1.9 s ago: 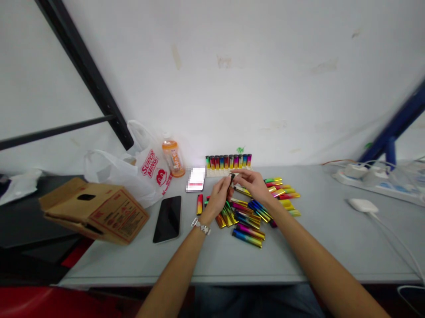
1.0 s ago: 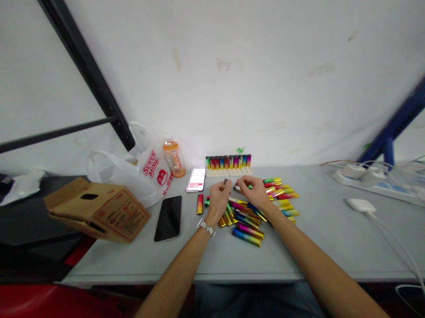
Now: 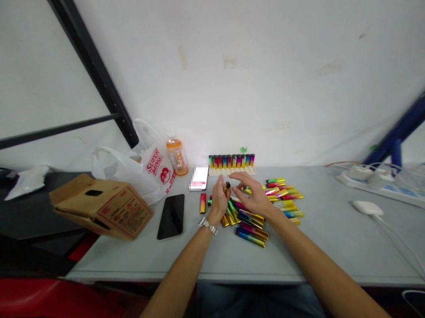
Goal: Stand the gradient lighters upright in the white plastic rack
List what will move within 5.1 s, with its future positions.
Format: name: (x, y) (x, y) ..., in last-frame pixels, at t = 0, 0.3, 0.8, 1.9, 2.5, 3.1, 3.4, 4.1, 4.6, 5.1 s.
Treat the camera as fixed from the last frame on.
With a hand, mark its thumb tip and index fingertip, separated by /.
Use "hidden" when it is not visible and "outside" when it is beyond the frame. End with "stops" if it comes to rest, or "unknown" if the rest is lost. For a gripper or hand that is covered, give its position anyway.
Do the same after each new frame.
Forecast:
green-gold gradient lighter: (227, 188) (224, 190) (209, 162) (210, 162) stops
gold gradient lighter with dark top: hidden hidden hidden hidden (239, 181) (238, 180) (236, 181) (237, 183) (238, 183) (248, 179)
left hand: (223, 175)/(225, 193) (214, 173)/(229, 188) (223, 193)/(225, 194) (223, 194)/(225, 194) (233, 176)/(234, 178) (237, 172)/(244, 187) (231, 174)/(237, 190) (233, 175)/(239, 191) (235, 175)/(239, 192) (239, 174)/(246, 181)
right hand: (235, 189)/(228, 178) (228, 189)/(224, 184) (210, 157)/(210, 157) (213, 160)/(212, 158) (239, 185)/(242, 184) (247, 182)/(243, 176) (255, 182)/(249, 180) (251, 186)/(245, 186) (247, 184)/(244, 180) (250, 175)/(248, 172)

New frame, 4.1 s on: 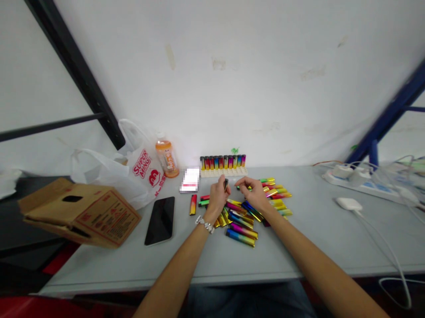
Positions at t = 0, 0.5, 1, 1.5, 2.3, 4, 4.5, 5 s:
gold gradient lighter with dark top: (225, 185) (226, 184) (235, 181) (241, 161) stops
left hand: (223, 176)/(229, 192) (225, 177)/(229, 193) (229, 176)/(236, 182) (231, 179)/(235, 186) (232, 180)/(236, 186) (226, 175)/(230, 191) (227, 178)/(231, 192) (229, 174)/(234, 194)
right hand: (242, 186)/(236, 186) (237, 185)/(234, 181) (239, 176)/(238, 173) (243, 159)/(242, 157) (242, 174)/(239, 163) (239, 182)/(237, 187) (236, 185)/(236, 192) (233, 185)/(231, 179)

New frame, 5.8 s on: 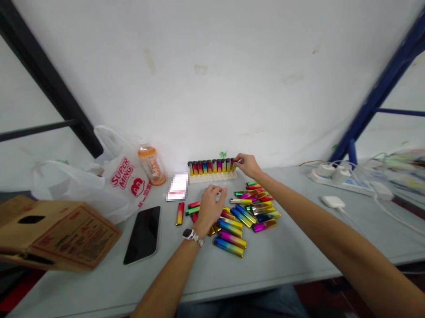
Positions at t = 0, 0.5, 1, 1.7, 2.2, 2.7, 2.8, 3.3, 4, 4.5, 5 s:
orange-gold gradient lighter: hidden hidden hidden (213, 187) (211, 191) (210, 191) (210, 191) (211, 192) (208, 202) (203, 171) (205, 170)
left hand: (225, 189)/(226, 196) (225, 189)/(226, 196) (221, 189)/(225, 196) (214, 181)/(221, 188) (218, 188)/(215, 198) (220, 185)/(217, 195) (220, 185)/(217, 196) (219, 190)/(216, 197) (196, 180)/(223, 187) (193, 180)/(198, 186) (202, 193)/(203, 196)
right hand: (236, 164)/(234, 163) (233, 167)/(232, 159) (233, 202)/(232, 194) (216, 190)/(216, 187) (224, 191)/(222, 191) (224, 192)/(222, 193) (224, 192)/(221, 193) (224, 194)/(221, 195) (214, 199)/(208, 194) (207, 169)/(209, 167) (207, 167)/(207, 166)

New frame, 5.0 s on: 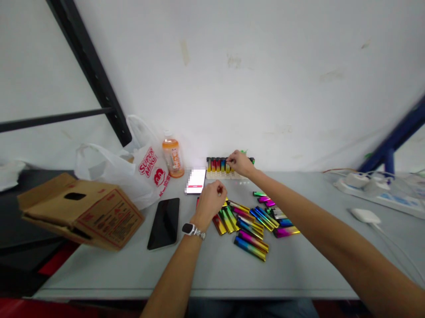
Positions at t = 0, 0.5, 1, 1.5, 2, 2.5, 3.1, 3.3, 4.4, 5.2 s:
gold gradient lighter: (223, 199) (223, 200) (233, 185) (237, 189) (236, 190) (235, 190) (239, 191) (239, 186) (228, 167) (232, 168)
left hand: (224, 189)/(224, 192) (224, 203)/(225, 201) (236, 187)/(234, 184) (234, 177)/(238, 198) (233, 180)/(236, 198) (232, 183)/(235, 198) (232, 178)/(242, 196) (225, 178)/(236, 188) (214, 176)/(225, 186) (240, 183)/(243, 195)
right hand: (228, 163)/(227, 163) (233, 196)/(233, 192) (237, 188)/(239, 190) (243, 188)/(241, 182) (242, 190)/(240, 196) (242, 190)/(240, 196) (239, 192)/(237, 187) (243, 183)/(243, 179) (230, 165)/(227, 163) (259, 195)/(257, 192)

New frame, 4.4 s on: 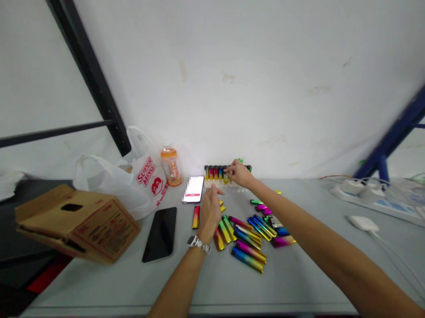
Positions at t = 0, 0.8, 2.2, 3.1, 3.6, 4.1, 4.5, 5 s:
gradient lighter with green cap: (257, 202) (261, 200) (231, 200) (243, 186) (251, 195) (248, 196) (248, 195) (246, 190)
left hand: (211, 186)/(223, 195) (237, 192)/(240, 204) (230, 205)/(229, 201) (233, 198)/(235, 198) (229, 198)/(234, 201) stops
right hand: (228, 173)/(225, 172) (257, 204)/(255, 200) (230, 199)/(234, 205) (238, 187)/(238, 190) (242, 189)/(246, 202) (240, 191)/(244, 203) (241, 192)/(244, 203) (241, 188)/(236, 186)

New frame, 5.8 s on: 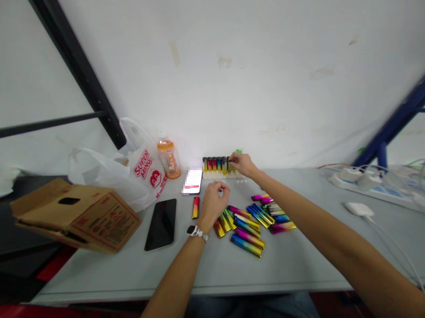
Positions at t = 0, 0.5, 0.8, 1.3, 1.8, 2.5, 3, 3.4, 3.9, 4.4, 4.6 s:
pile of rainbow gradient lighters: (248, 220) (248, 220) (248, 220) (253, 214) (251, 200) (244, 200) (245, 196) (246, 195) (238, 201) stops
gradient lighter with black top: hidden hidden hidden hidden hidden hidden hidden hidden (224, 189) (231, 181) (224, 186)
left hand: (225, 189)/(229, 191) (225, 190)/(228, 193) (224, 191)/(229, 193) (268, 240)/(255, 208) (259, 209)/(252, 191) (270, 215)/(258, 194) (256, 206)/(249, 188) (239, 189)/(241, 184) (228, 186)/(230, 184) (237, 176)/(240, 179) (230, 176)/(235, 187)
right hand: (231, 164)/(229, 162) (232, 168)/(229, 158) (231, 187)/(232, 182) (262, 196)/(264, 185) (254, 189)/(255, 183) (252, 184)/(250, 181) (261, 177)/(257, 180) (253, 181)/(250, 181) (238, 182)/(241, 182) (238, 187)/(237, 190) (246, 185)/(245, 194)

